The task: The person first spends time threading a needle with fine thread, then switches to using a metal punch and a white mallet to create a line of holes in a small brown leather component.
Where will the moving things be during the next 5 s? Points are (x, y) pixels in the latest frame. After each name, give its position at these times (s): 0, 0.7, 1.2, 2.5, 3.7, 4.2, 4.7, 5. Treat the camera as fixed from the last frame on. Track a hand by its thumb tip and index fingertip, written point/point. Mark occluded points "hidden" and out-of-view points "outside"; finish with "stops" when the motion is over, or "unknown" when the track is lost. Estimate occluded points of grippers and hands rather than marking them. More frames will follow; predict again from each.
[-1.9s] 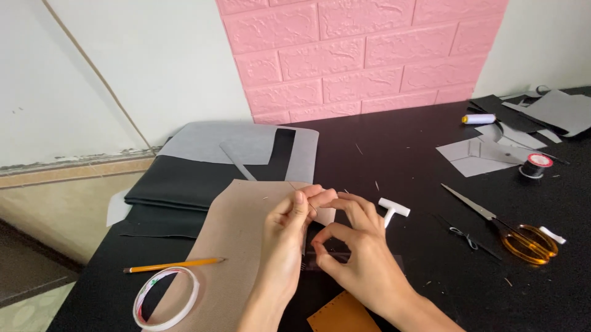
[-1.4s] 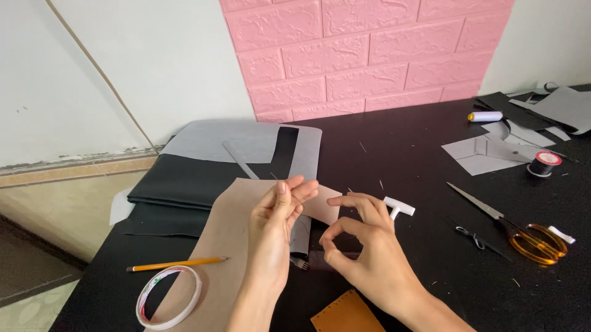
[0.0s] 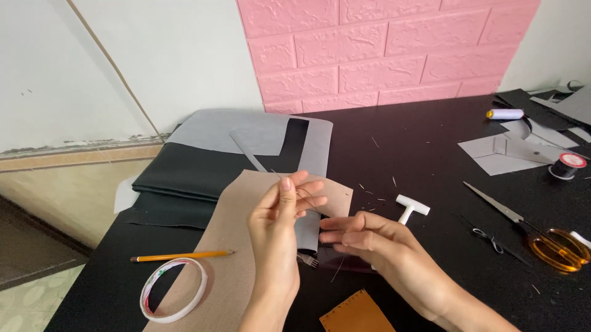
thin sewing needle: (278, 175) (270, 174) (246, 172) (239, 174) (233, 176) stops
fine black thread: (312, 205) (312, 208) (300, 207) (298, 223) (293, 231) stops
left hand: (286, 179)/(309, 175) (277, 176)/(299, 175) (253, 175)/(273, 172) (247, 175)/(266, 171) (241, 177)/(259, 174) stops
right hand: (349, 237)/(349, 245) (354, 235)/(369, 245) (351, 251)/(371, 255) (343, 263)/(338, 252) (346, 260)/(337, 247) (345, 265)/(339, 254) (347, 261)/(337, 252) (351, 256)/(337, 254)

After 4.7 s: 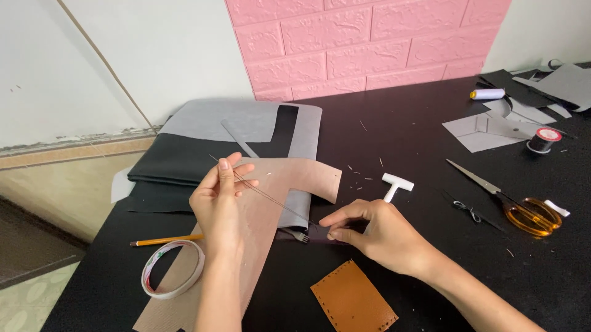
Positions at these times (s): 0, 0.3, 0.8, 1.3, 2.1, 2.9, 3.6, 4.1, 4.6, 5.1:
thin sewing needle: (215, 159) (218, 159) (250, 160) (263, 160) (285, 160) (273, 160) (246, 158) (231, 158) stops
fine black thread: (279, 204) (279, 207) (274, 216) (331, 200) (309, 198) (299, 198) (289, 197) (283, 199) stops
left hand: (222, 159)/(241, 154) (226, 159)/(244, 155) (254, 160)/(273, 157) (332, 179)/(347, 175) (294, 164)/(313, 164) (278, 162)/(302, 163) (250, 160)/(274, 161) (239, 158)/(262, 157) stops
right hand: (332, 233)/(322, 225) (335, 228)/(322, 227) (337, 225)/(322, 207) (324, 219)/(308, 191) (317, 226)/(304, 228) (320, 218)/(311, 233) (331, 216)/(329, 231) (319, 225)/(309, 227) (315, 227)/(305, 233) (312, 246)/(306, 240)

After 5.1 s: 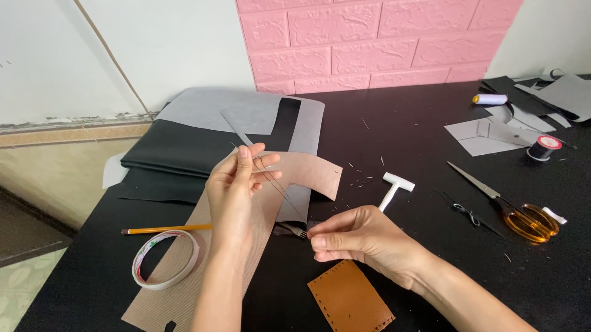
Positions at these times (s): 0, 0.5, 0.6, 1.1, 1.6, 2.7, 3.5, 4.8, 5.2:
thin sewing needle: (236, 146) (227, 146) (226, 146) (225, 146) (222, 147) (290, 147) (224, 145) (190, 150) (187, 151)
fine black thread: (285, 196) (282, 197) (281, 197) (280, 195) (279, 195) (322, 186) (284, 184) (271, 180) (272, 180)
left hand: (243, 146)/(266, 146) (235, 146)/(257, 145) (234, 147)/(256, 145) (233, 147)/(254, 145) (230, 147)/(252, 145) (301, 151)/(324, 164) (231, 144)/(254, 146) (196, 148)/(219, 143) (192, 147)/(214, 143)
right hand: (315, 241)/(307, 234) (315, 231)/(307, 237) (316, 229)/(309, 238) (320, 227)/(311, 236) (317, 235)/(309, 239) (332, 202)/(317, 213) (334, 214)/(316, 222) (333, 203)/(330, 205) (336, 204)/(330, 201)

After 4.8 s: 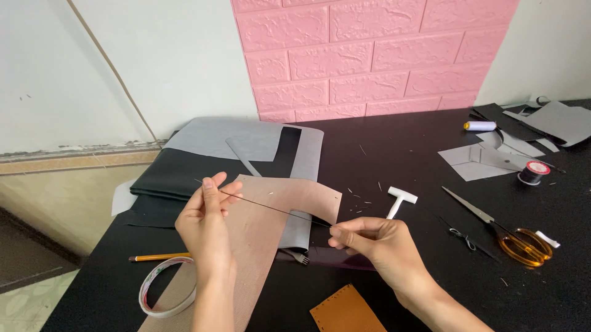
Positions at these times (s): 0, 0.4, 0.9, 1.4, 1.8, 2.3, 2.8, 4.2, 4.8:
thin sewing needle: (200, 182) (198, 183) (197, 184) (195, 185) (196, 185) (233, 171) (308, 209) (262, 178) (258, 176)
fine black thread: (275, 209) (276, 209) (275, 208) (274, 210) (276, 215) (281, 222) (312, 242) (291, 232) (288, 230)
left hand: (206, 180)/(226, 175) (203, 179)/(222, 174) (202, 181)/(222, 175) (199, 182)/(219, 176) (201, 182)/(219, 176) (240, 178)/(258, 171) (308, 213)/(334, 226) (265, 185)/(289, 185) (262, 182)/(285, 180)
right hand: (333, 231)/(330, 232) (337, 231)/(330, 228) (340, 226)/(335, 229) (343, 228)/(336, 233) (338, 227)/(332, 233) (319, 257)/(321, 276) (317, 255)/(311, 259) (322, 250)/(314, 261) (311, 273)/(289, 264)

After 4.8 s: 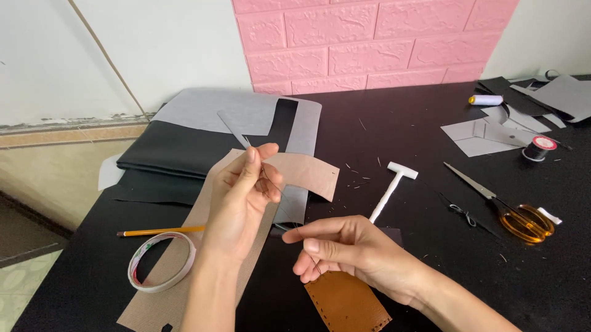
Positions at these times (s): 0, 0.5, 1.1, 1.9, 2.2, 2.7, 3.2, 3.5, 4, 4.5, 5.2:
thin sewing needle: (248, 144) (240, 144) (229, 145) (214, 156) (217, 160) (250, 188) (250, 188) (250, 188) (250, 188) (250, 188) hidden
fine black thread: (281, 203) (282, 195) (282, 196) (283, 189) (285, 189) (287, 194) (339, 201) (338, 204) (343, 199) (345, 197) (343, 188)
left hand: (253, 151)/(278, 150) (247, 146)/(270, 149) (234, 148)/(254, 146) (220, 156)/(237, 153) (223, 160)/(236, 159) (194, 165)/(195, 156) (339, 206)/(346, 200) (334, 205)/(336, 222) (342, 204)/(347, 199) (340, 208)/(350, 203) (350, 202)/(361, 186)
right hand: (306, 247)/(283, 239) (312, 233)/(297, 243) (314, 224)/(306, 238) (341, 210)/(340, 229) (341, 209)/(334, 214) (344, 212)/(334, 217) (349, 208)/(337, 210) (352, 208)/(338, 213) (358, 198)/(353, 195) (358, 194)/(353, 196) (347, 195)/(341, 201)

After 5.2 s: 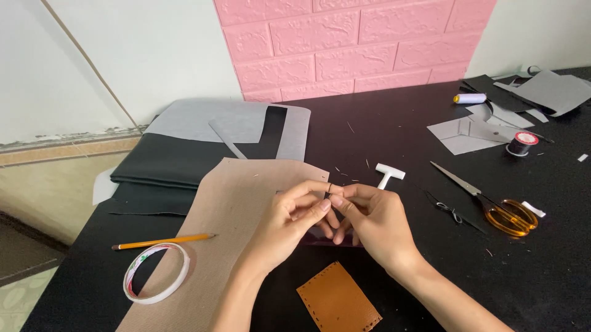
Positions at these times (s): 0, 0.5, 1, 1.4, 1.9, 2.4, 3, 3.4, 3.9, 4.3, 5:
fine black thread: (329, 191) (332, 194) (332, 195) (330, 195) (326, 194) (332, 190) (324, 201) (326, 197) (323, 205) (325, 213) (325, 210)
left hand: (334, 204)/(345, 188) (332, 207)/(346, 188) (331, 209)/(346, 189) (326, 209)/(343, 190) (324, 208)/(339, 185) (329, 209)/(342, 183) (307, 187)/(304, 186) (320, 197)/(326, 194) (324, 199)/(331, 203) (327, 206)/(328, 211) (326, 205)/(327, 214)
right hand: (333, 197)/(328, 203) (331, 200)/(323, 208) (331, 204)/(324, 212) (331, 202)/(322, 210) (328, 207)/(319, 204) (329, 204)/(325, 208) (334, 195)/(331, 210) (329, 202)/(327, 215) (327, 212)/(328, 222) stops

